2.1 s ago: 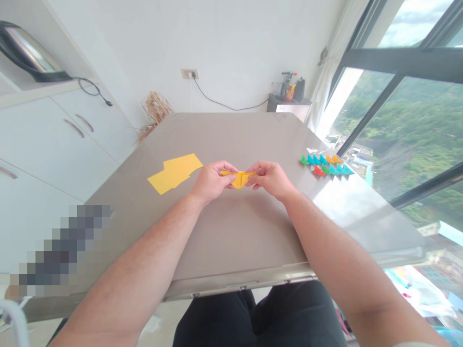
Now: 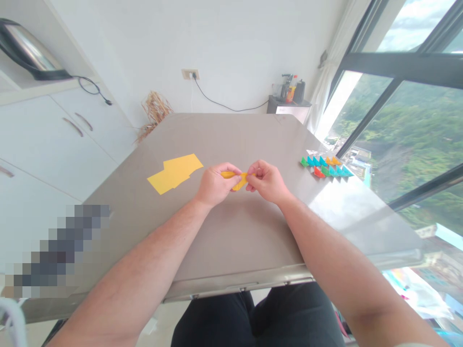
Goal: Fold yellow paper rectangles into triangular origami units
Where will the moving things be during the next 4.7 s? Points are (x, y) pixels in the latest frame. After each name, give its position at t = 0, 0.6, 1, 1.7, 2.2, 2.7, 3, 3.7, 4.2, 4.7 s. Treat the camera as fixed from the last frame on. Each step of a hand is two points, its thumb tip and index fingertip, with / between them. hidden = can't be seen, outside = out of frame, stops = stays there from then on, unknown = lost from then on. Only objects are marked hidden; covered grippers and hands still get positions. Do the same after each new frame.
left hand: (245, 177)/(241, 176) (241, 175)/(239, 174) (240, 174)/(238, 173) (243, 177)/(239, 161) (243, 172)/(243, 171) (250, 177)/(246, 179) (245, 173)/(247, 176) (246, 175)/(246, 172) stops

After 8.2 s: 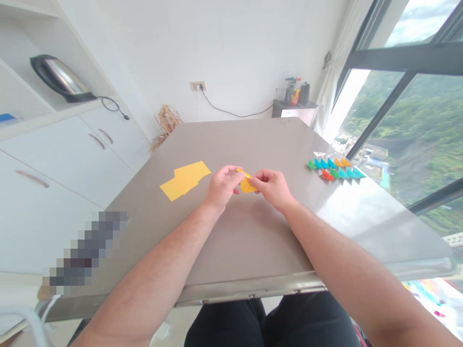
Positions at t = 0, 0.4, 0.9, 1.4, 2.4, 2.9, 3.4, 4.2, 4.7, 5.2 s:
left hand: (245, 174)/(244, 171) (249, 178)/(244, 177) (250, 179)/(245, 177) (244, 173)/(242, 175) (246, 171)/(243, 176) (251, 176)/(244, 180) (252, 179)/(247, 180) (249, 176)/(244, 178) (253, 180)/(247, 184) (250, 181)/(248, 185)
right hand: (248, 180)/(253, 184) (247, 183)/(253, 186) (248, 181)/(252, 185) (250, 182)/(253, 185) (252, 178)/(254, 181) (255, 182)/(253, 179) (258, 181)/(257, 180) (253, 176)/(258, 178) (253, 175)/(254, 179) (248, 182)/(253, 182)

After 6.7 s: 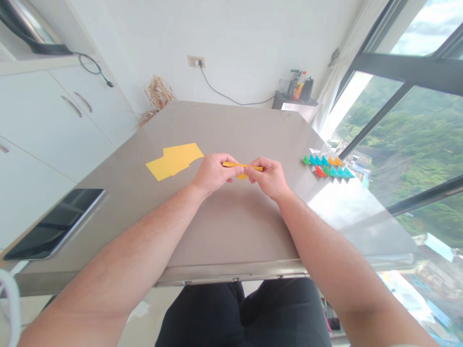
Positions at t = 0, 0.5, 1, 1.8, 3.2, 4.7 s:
folded yellow paper triangle: (242, 170) (242, 167) (243, 169) (247, 160) (249, 163) (244, 168)
left hand: (246, 168)/(240, 169) (239, 160)/(237, 163) (245, 164)/(239, 167) (244, 174)/(254, 163) (229, 147)/(223, 149) (236, 163)/(242, 157)
right hand: (244, 168)/(249, 174) (247, 166)/(253, 172) (245, 166)/(250, 172) (244, 164)/(246, 161) (254, 164)/(256, 164) (250, 166)/(248, 160)

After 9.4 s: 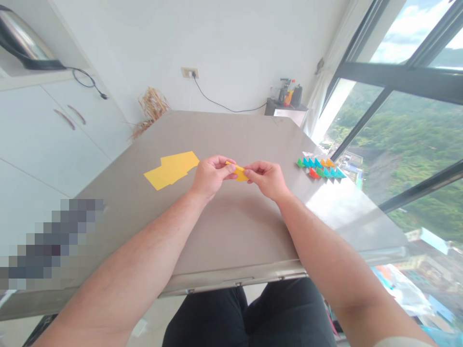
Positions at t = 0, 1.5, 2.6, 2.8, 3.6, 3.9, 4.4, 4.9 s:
folded yellow paper triangle: (240, 173) (239, 179) (240, 174) (237, 175) (239, 172) (240, 173) (241, 177) (241, 184)
left hand: (239, 166)/(235, 166) (243, 176)/(240, 175) (239, 170)/(235, 170) (243, 173)/(240, 171) (242, 171)/(239, 169) (242, 171)/(239, 170) (244, 175)/(242, 174) (241, 178)/(242, 182)

